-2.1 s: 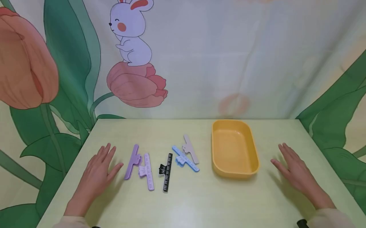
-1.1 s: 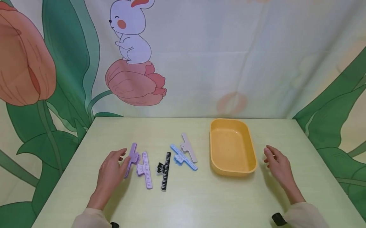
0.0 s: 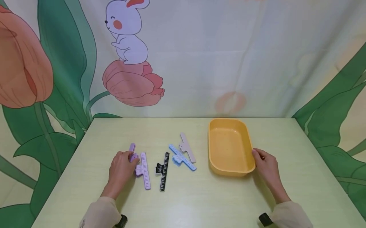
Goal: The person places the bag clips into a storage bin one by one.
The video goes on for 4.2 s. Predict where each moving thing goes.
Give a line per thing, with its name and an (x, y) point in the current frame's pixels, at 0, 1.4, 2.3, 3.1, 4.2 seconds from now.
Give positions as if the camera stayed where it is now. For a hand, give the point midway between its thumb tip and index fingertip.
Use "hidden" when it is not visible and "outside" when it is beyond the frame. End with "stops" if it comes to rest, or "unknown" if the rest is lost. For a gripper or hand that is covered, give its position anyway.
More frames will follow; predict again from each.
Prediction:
purple bag clip: (133, 156) (133, 151) (145, 144) (171, 137) (208, 138)
left hand: (136, 151) (130, 144) (142, 135) (164, 129) (197, 130)

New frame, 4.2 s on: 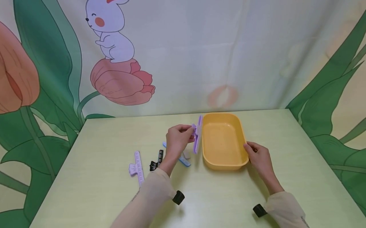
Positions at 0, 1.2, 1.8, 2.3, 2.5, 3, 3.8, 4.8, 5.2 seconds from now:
purple bag clip: (197, 134) (219, 136) (226, 137) (227, 140) (227, 141) (228, 143) (232, 142) stops
left hand: (189, 126) (208, 128) (214, 129) (216, 132) (216, 132) (217, 134) (217, 139) (210, 127) (201, 126)

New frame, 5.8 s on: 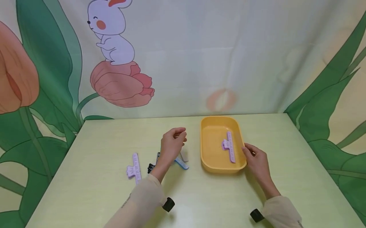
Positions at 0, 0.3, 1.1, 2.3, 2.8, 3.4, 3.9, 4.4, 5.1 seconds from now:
left hand: (181, 129) (168, 128) (135, 135) (125, 158) (127, 161) (129, 161) stops

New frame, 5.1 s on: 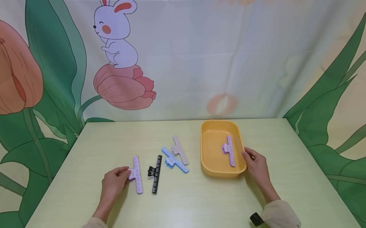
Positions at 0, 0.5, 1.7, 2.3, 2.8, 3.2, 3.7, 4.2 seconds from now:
light lavender bag clip: (137, 174) (137, 174) (137, 173) (136, 167) (141, 160) (153, 154) (171, 148) (189, 145)
left hand: (132, 164) (133, 165) (134, 167) (133, 161) (137, 155) (149, 150) (164, 145) (182, 142)

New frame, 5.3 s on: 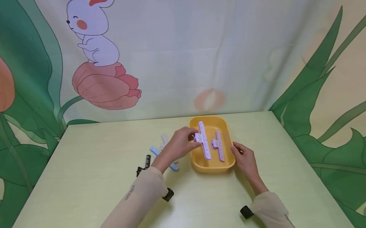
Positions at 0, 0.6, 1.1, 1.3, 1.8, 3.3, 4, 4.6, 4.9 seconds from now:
light lavender bag clip: (204, 139) (213, 140) (219, 141) (219, 142) (219, 145) stops
left hand: (194, 137) (203, 136) (208, 138) (210, 138) (209, 141) (179, 133) (157, 137) (143, 144) (140, 148)

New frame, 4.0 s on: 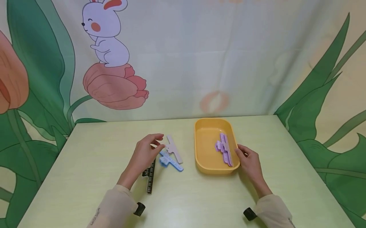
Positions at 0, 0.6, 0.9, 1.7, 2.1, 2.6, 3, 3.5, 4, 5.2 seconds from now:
left hand: (163, 137) (150, 144) (146, 147) (140, 157) (143, 162) (145, 163) stops

